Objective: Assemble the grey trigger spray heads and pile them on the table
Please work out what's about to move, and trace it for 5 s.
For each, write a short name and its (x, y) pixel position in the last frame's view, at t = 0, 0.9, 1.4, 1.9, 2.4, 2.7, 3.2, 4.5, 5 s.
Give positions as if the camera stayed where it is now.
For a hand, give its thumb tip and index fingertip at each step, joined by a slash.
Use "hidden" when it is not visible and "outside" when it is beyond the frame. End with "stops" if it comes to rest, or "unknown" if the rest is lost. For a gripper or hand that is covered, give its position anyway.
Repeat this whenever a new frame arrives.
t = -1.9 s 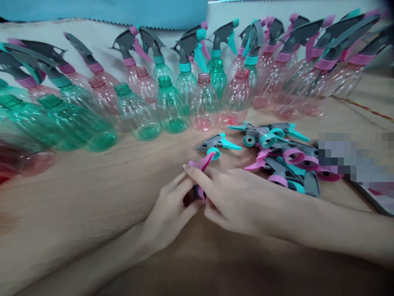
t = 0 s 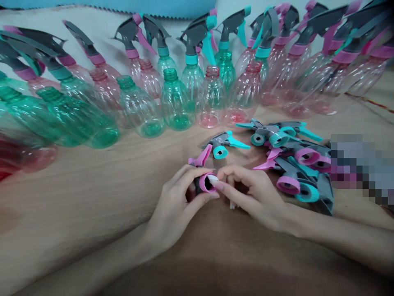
grey spray head with pink trigger and collar: (202, 176) (204, 176) (204, 178) (204, 179) (205, 181) (204, 181) (204, 181) (207, 185) (206, 187)
white ring gasket: (212, 179) (211, 182) (212, 186) (211, 186) (213, 189) (213, 190) (213, 190) (215, 193) (214, 196)
left hand: (214, 190)/(214, 176) (215, 194)/(216, 176) (214, 194)/(216, 178) (212, 194)/(217, 180) (210, 196)/(218, 181) (211, 197)/(219, 181) (215, 200)/(221, 183) (220, 203)/(224, 183) (216, 203)/(222, 186)
right hand: (218, 186)/(217, 188) (218, 183)/(223, 191) (217, 189)/(220, 183) (219, 195)/(215, 183) (219, 200)/(215, 188) (220, 199)/(214, 191) (226, 196)/(217, 193) (222, 199)/(218, 196) (223, 201)/(217, 199)

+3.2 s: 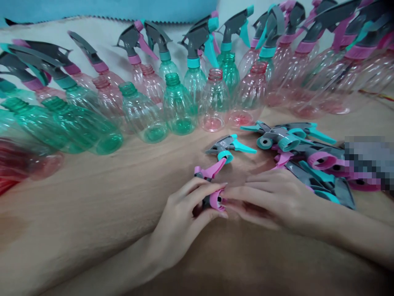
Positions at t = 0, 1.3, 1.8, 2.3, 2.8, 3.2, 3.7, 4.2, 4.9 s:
grey spray head with pink trigger and collar: (209, 189) (213, 193) (211, 196) (136, 179) (141, 182) (134, 180) stops
grey spray head with teal trigger and collar: (225, 146) (225, 146) (225, 146) (225, 146) (225, 146) (225, 146) (222, 148) (223, 157) (212, 187)
white ring gasket: (220, 199) (222, 203) (220, 207) (144, 191) hidden hidden hidden hidden hidden
left hand: (221, 209)/(227, 190) (227, 213)/(230, 191) (223, 213)/(229, 196) (149, 200)/(150, 184) (149, 201)/(148, 178) (180, 215)/(188, 201) (216, 164)/(227, 150) (228, 175)/(229, 158) (218, 203)/(220, 183)
right hand: (233, 206)/(224, 202) (229, 209)/(225, 206) (231, 212)/(224, 210) (235, 211)/(227, 214) (230, 211)/(221, 206) (238, 184)/(233, 178) (244, 166)/(238, 163) (244, 169)/(235, 169) (228, 182)/(232, 190)

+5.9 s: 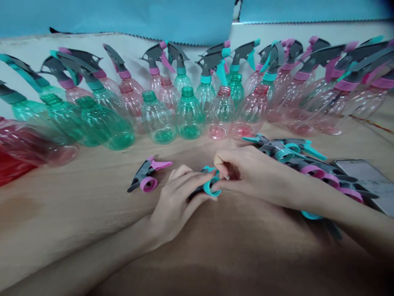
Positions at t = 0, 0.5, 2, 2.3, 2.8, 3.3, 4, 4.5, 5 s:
grey spray head with teal trigger and collar: (208, 183) (205, 185) (203, 174) (205, 177) stops
white ring gasket: hidden hidden (217, 173) (211, 182) (211, 183) (211, 184) (211, 184) (211, 184) hidden
left hand: (214, 194)/(219, 176) (211, 194)/(214, 190) (210, 188)/(210, 170) (213, 191)/(213, 173) (213, 192)/(214, 174) (214, 193)/(215, 176) (215, 192)/(213, 178) (213, 191)/(213, 177) (205, 186)/(209, 180)
right hand: (217, 184)/(231, 179) (225, 194)/(233, 191) (227, 172)/(226, 183) (222, 175)/(223, 186) (224, 178)/(233, 192) (226, 182)/(236, 192) (220, 183)/(227, 192) (218, 186)/(227, 192) (211, 184)/(212, 188)

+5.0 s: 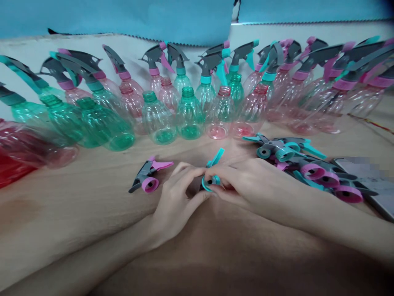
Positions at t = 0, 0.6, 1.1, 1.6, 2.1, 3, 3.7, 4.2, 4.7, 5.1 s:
grey spray head with teal trigger and collar: (208, 177) (198, 172) (200, 173) (202, 173) (158, 194) (156, 178) stops
grey spray head with pink trigger and collar: hidden hidden hidden hidden hidden (286, 206) (241, 201) (228, 194) (235, 205) (236, 207)
white ring gasket: hidden hidden hidden hidden hidden hidden (239, 200) (224, 203) (235, 214) (237, 217)
left hand: (207, 186)/(211, 179) (199, 182)/(208, 176) (205, 184)/(212, 174) (206, 189)/(209, 179) (153, 219)/(160, 199) (229, 216)/(234, 198) (241, 221)/(242, 199) (238, 218)/(228, 204) (239, 231)/(239, 214) (236, 225)/(239, 216)
right hand: (213, 183)/(214, 187) (208, 183)/(205, 180) (210, 182)/(211, 181) (212, 189)/(212, 186) (237, 198)/(231, 188) (269, 203)/(254, 199) (235, 173)/(237, 183) (228, 177)/(230, 179) (225, 184)/(233, 195) (225, 184)/(237, 198)

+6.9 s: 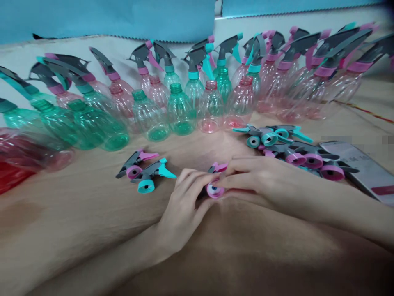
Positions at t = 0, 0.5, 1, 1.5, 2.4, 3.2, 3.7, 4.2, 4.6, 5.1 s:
grey spray head with pink trigger and collar: (214, 184) (209, 178) (209, 178) (209, 178) (210, 182) (212, 187) (210, 186) (209, 183) stops
white ring gasket: (214, 189) (211, 184) (210, 185) (211, 185) (213, 189) (217, 194) (220, 204) (224, 198) (217, 190) (216, 187)
left hand: (219, 195)/(220, 178) (212, 187)/(216, 174) (212, 190)/(216, 172) (211, 187)/(217, 174) (214, 190)/(218, 182) (217, 195)/(217, 193) (215, 194)/(222, 185) (212, 190)/(221, 178) (215, 192)/(219, 177) (213, 192)/(217, 177)
right hand: (226, 192)/(215, 195) (219, 206)/(211, 188) (215, 196)/(210, 184) (218, 192)/(215, 186) (213, 198)/(211, 183) (215, 201)/(209, 189) (216, 201)/(217, 198) (217, 202)/(223, 200) (223, 193)/(223, 195) (220, 192)/(224, 195)

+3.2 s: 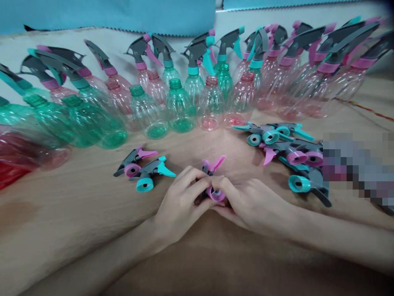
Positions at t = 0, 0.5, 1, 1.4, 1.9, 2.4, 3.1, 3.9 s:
grey spray head with pink trigger and collar: (212, 186) (210, 185) (209, 181) (209, 178) (209, 178) (212, 181) stops
white ring gasket: (217, 193) (221, 202) (224, 197) (217, 189) stops
left hand: (217, 193)/(218, 192) (215, 192)/(222, 183) (212, 189)/(221, 177) (215, 191)/(219, 175) (213, 191)/(217, 176) (222, 197)/(219, 185) (223, 198)/(221, 181) (221, 198)/(221, 185)
right hand: (215, 200)/(209, 188) (216, 200)/(217, 197) (217, 201)/(223, 199) (223, 192)/(223, 194) (221, 191)/(224, 194) (216, 187)/(212, 188) (226, 187)/(217, 181) (230, 190)/(229, 195)

